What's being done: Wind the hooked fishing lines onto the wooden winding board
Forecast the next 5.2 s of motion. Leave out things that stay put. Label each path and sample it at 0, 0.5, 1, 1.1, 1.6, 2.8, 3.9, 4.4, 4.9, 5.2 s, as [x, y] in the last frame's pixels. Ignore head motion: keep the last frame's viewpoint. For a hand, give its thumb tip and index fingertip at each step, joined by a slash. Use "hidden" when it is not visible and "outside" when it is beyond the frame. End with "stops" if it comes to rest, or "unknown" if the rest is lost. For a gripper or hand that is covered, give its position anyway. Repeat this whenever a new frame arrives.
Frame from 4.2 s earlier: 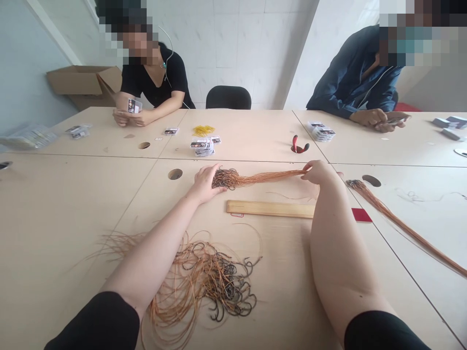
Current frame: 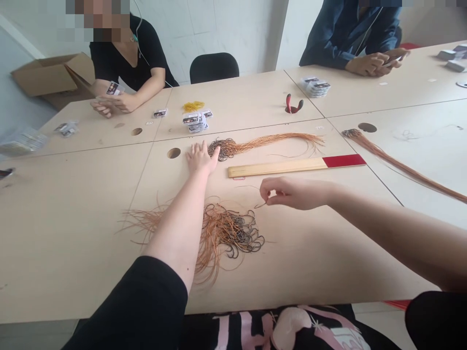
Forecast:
wooden winding board with red tip: [296, 166] [296, 166] [296, 166] [296, 166] [291, 154] [294, 162] [288, 160] [289, 158] [284, 149] [287, 151]
single hooked orange fishing line: [244, 215] hidden hidden hidden [296, 182] [288, 211] [298, 174] [297, 181] stops
left hand: [218, 148]/[205, 141] [216, 146]/[203, 139] [231, 161]/[234, 159] [237, 165]/[237, 158] [234, 165]/[236, 165] [218, 152]/[218, 154] [233, 171]/[237, 166] [234, 171]/[237, 164] [234, 161]/[233, 158] [238, 164]/[237, 165]

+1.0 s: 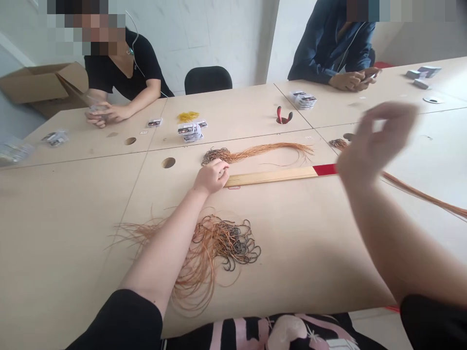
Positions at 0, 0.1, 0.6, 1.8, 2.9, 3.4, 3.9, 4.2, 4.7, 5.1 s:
wooden winding board with red tip: [287, 175] [287, 175] [284, 165] [287, 173] [281, 170] [282, 169] [278, 161] [280, 163] stops
single hooked orange fishing line: hidden hidden [290, 192] [283, 221] [291, 184] [290, 190] stops
left hand: [227, 171]/[229, 169] [232, 175]/[233, 167] [230, 175]/[232, 175] [213, 163]/[214, 165] [229, 181]/[232, 176] [229, 181]/[233, 174] [230, 172]/[229, 168] [233, 174]/[233, 175] stops
right hand: [343, 123]/[330, 121] [301, 138]/[295, 138] [249, 168]/[246, 172] [228, 239]/[214, 245] [250, 169]/[247, 172] [245, 174]/[240, 178] [242, 175]/[238, 177] [243, 176]/[239, 177] [241, 175]/[240, 178] [240, 173]/[239, 176]

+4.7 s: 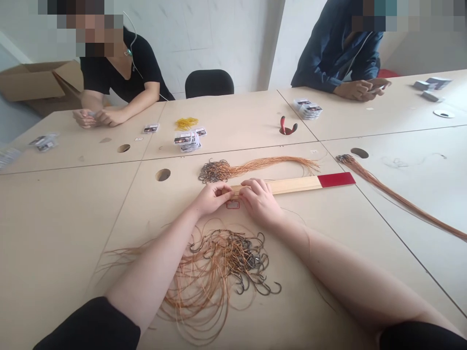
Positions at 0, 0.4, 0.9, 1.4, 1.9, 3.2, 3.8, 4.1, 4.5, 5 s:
left hand: [235, 194]/[235, 194] [235, 195]/[234, 195] [231, 190]/[229, 193] [232, 189]/[229, 191] [232, 189]/[229, 192] [232, 191]/[231, 192] [232, 190]/[230, 191] [228, 191]/[225, 192] [230, 188]/[228, 191] [231, 186]/[233, 187]
right hand: [243, 195]/[241, 197] [242, 193]/[240, 195] [242, 194]/[244, 197] [247, 192]/[245, 193] [246, 194]/[243, 194] [248, 202]/[237, 192] [247, 201]/[238, 192] [245, 201]/[233, 188] stops

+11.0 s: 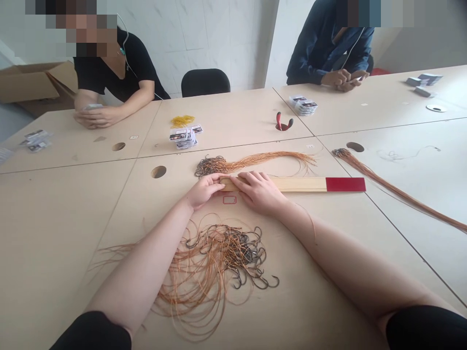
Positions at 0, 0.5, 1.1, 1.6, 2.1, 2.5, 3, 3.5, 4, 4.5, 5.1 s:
wooden winding board with red tip: [292, 184] [292, 184] [295, 186] [300, 189] [300, 189] [299, 189] [297, 187] [297, 185] stops
left hand: [226, 186]/[232, 177] [226, 187]/[232, 176] [227, 190]/[232, 180] [231, 191]/[236, 183] [226, 186]/[235, 182] [221, 185]/[235, 182] [230, 196]/[237, 189] [232, 195]/[237, 190] [226, 186]/[234, 181] [228, 187]/[235, 183] [228, 188]/[235, 185]
right hand: [240, 190]/[230, 176] [240, 191]/[231, 176] [238, 192]/[231, 179] [241, 187]/[235, 181] [240, 187]/[241, 187] stops

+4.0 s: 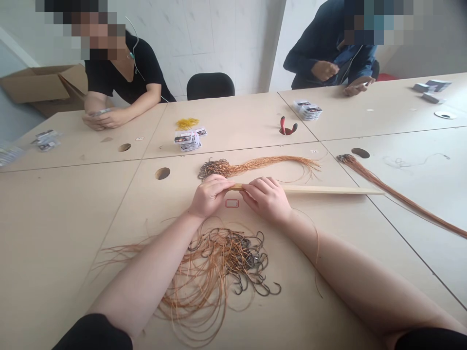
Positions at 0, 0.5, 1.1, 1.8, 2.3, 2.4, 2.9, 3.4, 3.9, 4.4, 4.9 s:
single hooked orange fishing line: [305, 215] [305, 210] [305, 209] [304, 214] [304, 214] [304, 214] [305, 214] [321, 216] [323, 218] [315, 214] [310, 212]
left hand: [230, 189]/[238, 184] [232, 190]/[238, 186] [231, 191]/[238, 188] [233, 200]/[234, 196] [231, 199]/[235, 195] [231, 198]/[236, 190] [228, 194]/[230, 187] [227, 194]/[229, 190] [229, 196]/[230, 192] [231, 191]/[229, 184] [234, 194]/[224, 192]

